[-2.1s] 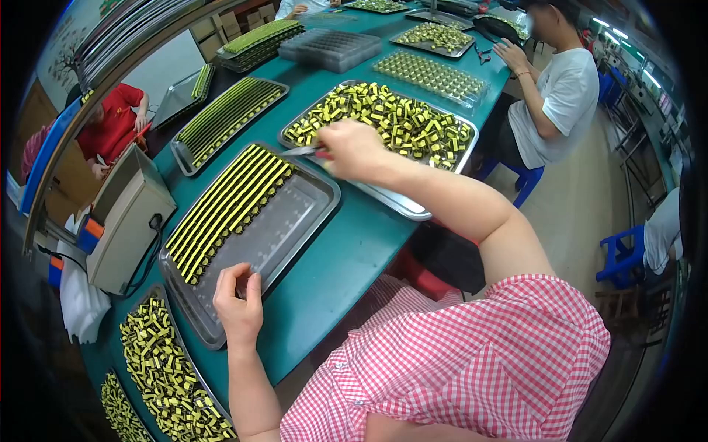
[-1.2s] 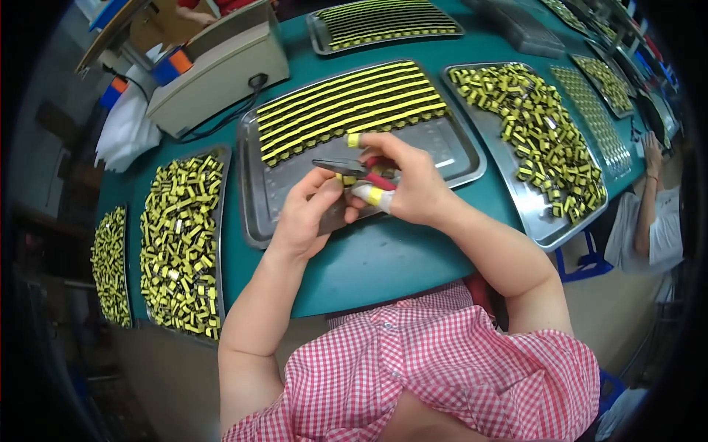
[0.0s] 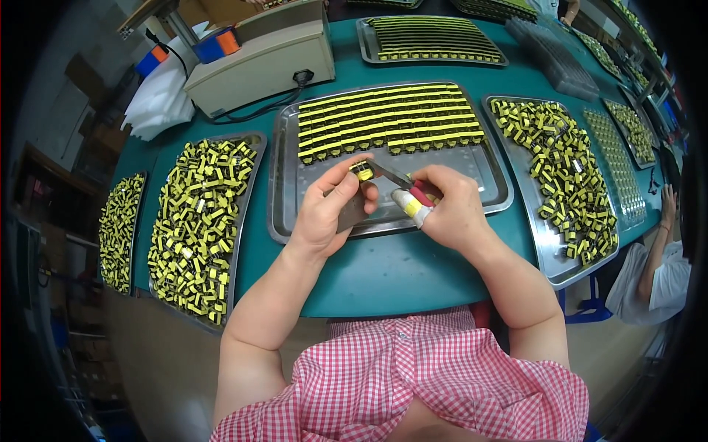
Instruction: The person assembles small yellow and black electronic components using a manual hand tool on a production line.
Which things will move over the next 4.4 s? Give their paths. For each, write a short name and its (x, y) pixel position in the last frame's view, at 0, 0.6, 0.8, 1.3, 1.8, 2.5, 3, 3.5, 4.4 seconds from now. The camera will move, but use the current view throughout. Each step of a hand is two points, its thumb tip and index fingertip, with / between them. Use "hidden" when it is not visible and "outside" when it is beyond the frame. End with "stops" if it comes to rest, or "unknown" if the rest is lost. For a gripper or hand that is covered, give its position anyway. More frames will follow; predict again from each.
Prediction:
flat dark brown plate: (352, 212) (349, 212) (346, 212) (341, 205) (333, 185) stops
left hand: (351, 174)/(368, 155) (356, 176)/(365, 155) (355, 175)/(362, 155) (355, 178)/(358, 156) stops

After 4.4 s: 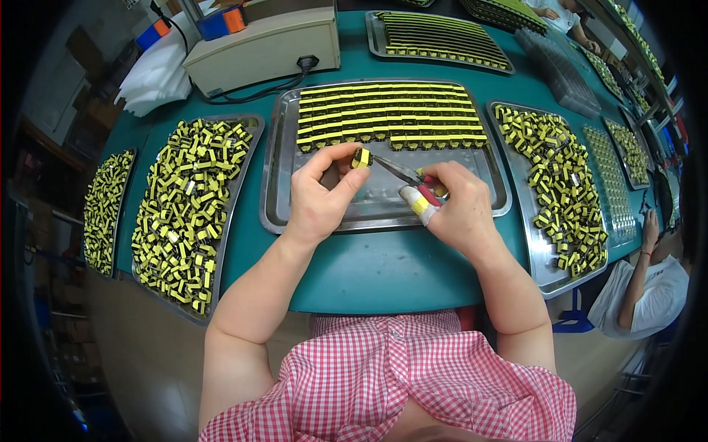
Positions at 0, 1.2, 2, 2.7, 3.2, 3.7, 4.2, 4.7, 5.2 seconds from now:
flat dark brown plate: (331, 177) (334, 176) (335, 182) (337, 177) (338, 178) (337, 178) (336, 179) (341, 180) (342, 188)

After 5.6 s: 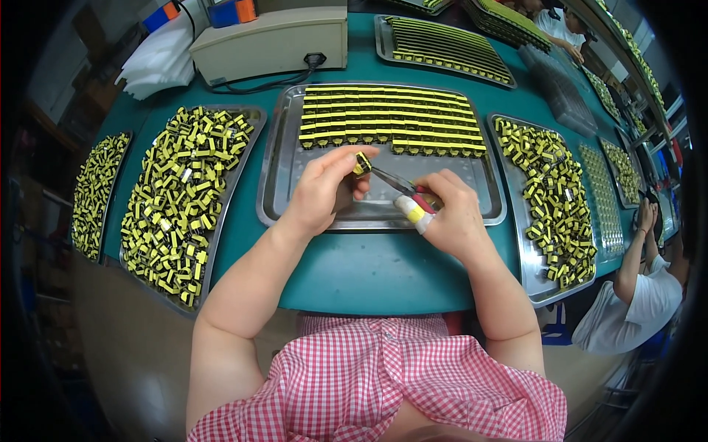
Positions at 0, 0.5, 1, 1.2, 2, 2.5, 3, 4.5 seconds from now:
flat dark brown plate: (344, 193) hidden hidden hidden hidden hidden hidden (342, 174)
left hand: (351, 155)/(372, 150) (358, 156)/(369, 154) (364, 164)/(371, 157) (366, 164)/(373, 157) (366, 166)/(373, 161) (358, 156)/(368, 152) (367, 170)/(378, 155) (374, 175)/(368, 152)

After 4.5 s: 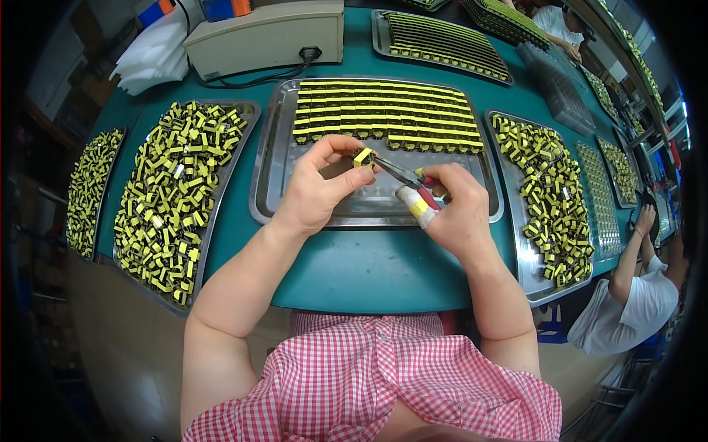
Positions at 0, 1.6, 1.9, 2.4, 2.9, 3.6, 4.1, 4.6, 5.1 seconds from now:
flat dark brown plate: (336, 169) (336, 174) (336, 174) (332, 169) (336, 173) (343, 176) (349, 196) stops

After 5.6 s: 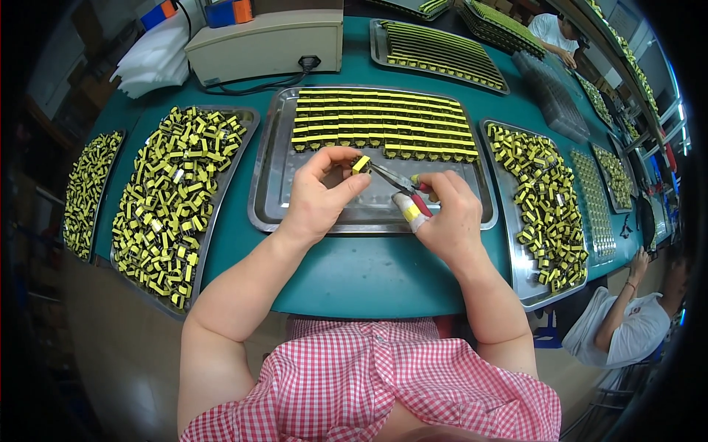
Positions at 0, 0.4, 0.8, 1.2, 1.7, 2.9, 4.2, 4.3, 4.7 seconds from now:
red-handled needle-nose pliers: (405, 189) (404, 191) (405, 194) (407, 196) (414, 184) (423, 178) (379, 245) (378, 244) (373, 255)
small yellow and black component: (361, 165) (362, 167) (362, 170) (363, 174) (365, 167) (394, 193) (368, 224) (366, 224) (365, 233)
flat dark brown plate: (333, 178) (331, 179) (331, 181) (334, 183) (337, 182) (359, 200) (359, 218) (358, 218) (360, 229)
left hand: (368, 179)/(361, 156) (370, 182)/(358, 159) (370, 184)/(356, 162) (371, 187)/(357, 168) (370, 180)/(362, 158) (387, 206)/(391, 175) (337, 160)/(385, 168) (340, 160)/(392, 171) (353, 168)/(405, 183)
right hand: (406, 198)/(423, 183) (405, 200)/(422, 184) (408, 200)/(423, 188) (409, 202)/(424, 188) (407, 195)/(424, 179) (410, 193)/(390, 192) (385, 238)/(389, 216) (387, 240)/(385, 217) (391, 250)/(382, 223)

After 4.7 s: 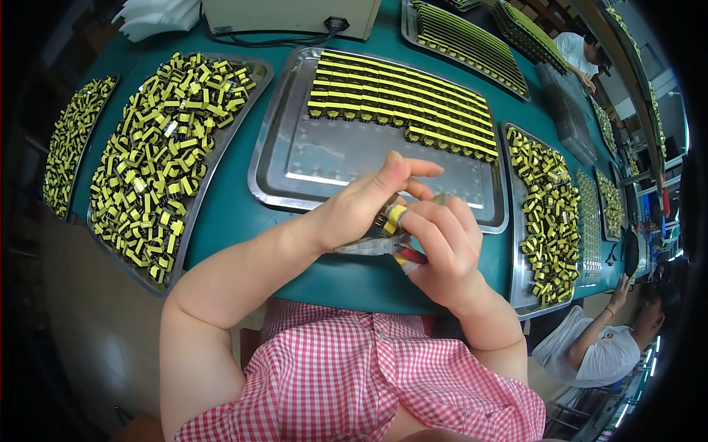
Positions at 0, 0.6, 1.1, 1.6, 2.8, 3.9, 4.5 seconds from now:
red-handled needle-nose pliers: (388, 246) (394, 247) (388, 247) (377, 237) (469, 165) (373, 207) (366, 212)
small yellow and black component: (384, 221) (387, 220) (384, 220) (380, 216) (432, 170) (377, 126) (385, 125)
left hand: (390, 148)/(432, 172) (378, 135)/(436, 164) unknown
right hand: (405, 242)/(407, 213) (402, 237)/(406, 208) (402, 240)/(400, 210) (396, 234)/(395, 207) (443, 174)/(439, 160) (377, 220)/(396, 196) (373, 227)/(391, 201)

